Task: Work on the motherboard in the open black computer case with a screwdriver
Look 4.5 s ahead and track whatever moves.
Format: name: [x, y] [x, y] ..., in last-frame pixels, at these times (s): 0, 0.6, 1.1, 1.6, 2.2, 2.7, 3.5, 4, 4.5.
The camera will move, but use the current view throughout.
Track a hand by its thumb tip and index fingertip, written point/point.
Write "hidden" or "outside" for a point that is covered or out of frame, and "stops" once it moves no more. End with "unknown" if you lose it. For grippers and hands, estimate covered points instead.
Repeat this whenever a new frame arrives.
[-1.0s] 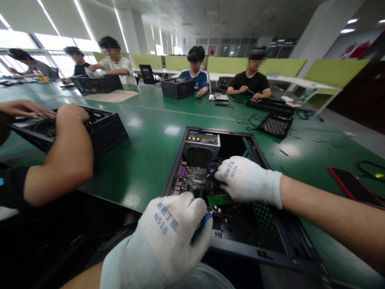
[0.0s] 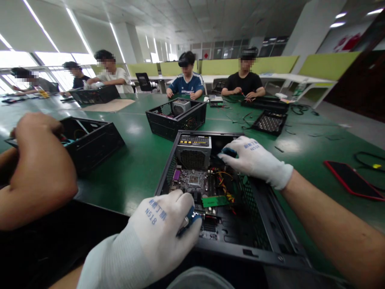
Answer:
black computer case with green RAM stick: [217, 197] [212, 199] [209, 200] [206, 201] [206, 201] [206, 201] [212, 197] [203, 193] [145, 174]
left hand: [195, 214]/[188, 217] [195, 185]/[200, 174] [194, 183]/[198, 176] [196, 181]/[199, 176] [195, 180]/[198, 176] [196, 183]/[198, 177] [213, 172]/[208, 168] [205, 228]/[196, 223] [89, 141]/[104, 149]
right hand: [220, 155]/[226, 155] [223, 155]/[225, 152] [222, 157]/[225, 153] [222, 158]/[225, 153] [222, 158]/[224, 152] [222, 158]/[224, 153] [245, 154]/[251, 139] [243, 165]/[239, 146] unknown

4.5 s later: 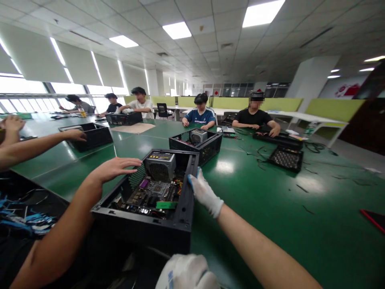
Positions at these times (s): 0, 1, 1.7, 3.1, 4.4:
black computer case with green RAM stick: [169, 198] [104, 164] stops
black computer case with dark motherboard: [197, 145] [193, 148] [204, 179] [239, 230] [238, 231]
round CPU fan with blue label: hidden hidden [203, 169] [203, 169] [223, 200]
left hand: [131, 163]/[139, 171] [178, 222]/[177, 228] [182, 223]/[178, 230] [224, 256]/[213, 266] [224, 254]/[212, 264]

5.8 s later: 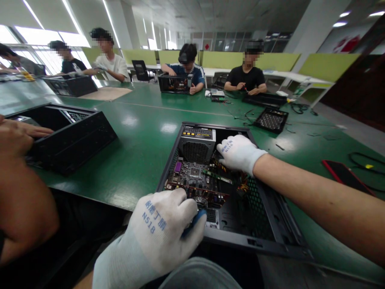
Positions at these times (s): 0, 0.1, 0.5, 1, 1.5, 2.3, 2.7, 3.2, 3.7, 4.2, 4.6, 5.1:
black computer case with dark motherboard: [218, 189] [218, 189] [218, 189] [218, 189] [218, 189] [218, 192] [211, 192] [205, 194] stops
green RAM stick: [218, 177] [218, 177] [215, 176] [216, 178] [216, 179] [226, 186] stops
left hand: [199, 212]/[187, 223] [199, 212]/[187, 224] [199, 212]/[188, 223] [200, 213]/[188, 223] [198, 212]/[188, 223] [211, 181]/[207, 178] [195, 181]/[201, 173] [198, 178]/[197, 170] [195, 173]/[198, 169] [198, 178]/[197, 170] [198, 173]/[197, 168] [198, 173]/[196, 168]
right hand: [219, 160]/[223, 153] [217, 161]/[218, 155] [223, 184]/[211, 180] [225, 179]/[224, 177] [226, 180]/[226, 181] [228, 155]/[226, 151] [228, 156]/[226, 152] stops

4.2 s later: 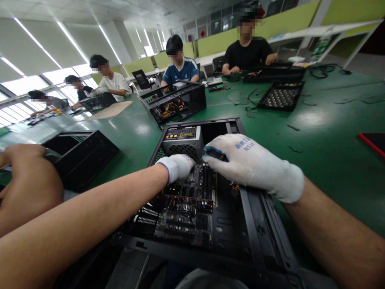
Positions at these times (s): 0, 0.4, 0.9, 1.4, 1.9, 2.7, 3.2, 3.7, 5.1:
black computer case with dark motherboard: [200, 197] [200, 197] [200, 197] [200, 197] [200, 197] [204, 197] [189, 185] [121, 165] [73, 159]
left hand: [191, 180]/[191, 172] [190, 176]/[190, 170] [191, 175]/[190, 170] [192, 177]/[192, 170] [191, 180]/[193, 171] [202, 170]/[199, 165] [131, 213]/[140, 206] [116, 186]/[120, 187] unknown
right hand: [206, 159]/[208, 150] [206, 159]/[207, 151] [206, 159]/[208, 151] [206, 159]/[208, 151] [206, 159]/[207, 151] [244, 161]/[257, 137] [225, 162]/[228, 139] [124, 144]/[129, 137] [153, 116]/[159, 108]

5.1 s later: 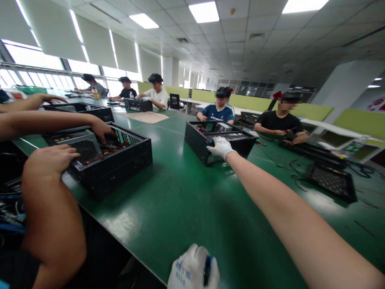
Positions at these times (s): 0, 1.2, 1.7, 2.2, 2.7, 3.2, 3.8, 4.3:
large black computer case with blue motherboard: [218, 142] [313, 262] outside outside stops
square black CPU fan with heatsink: hidden [304, 253] [304, 253] [304, 253] [253, 226] [266, 230] [284, 215] [275, 202]

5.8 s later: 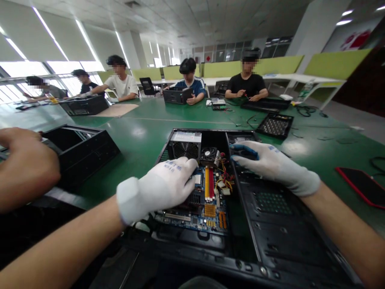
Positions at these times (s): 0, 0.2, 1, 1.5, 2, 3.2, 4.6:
right hand: [234, 157]/[231, 148] [237, 155]/[231, 146] [235, 165]/[229, 151] stops

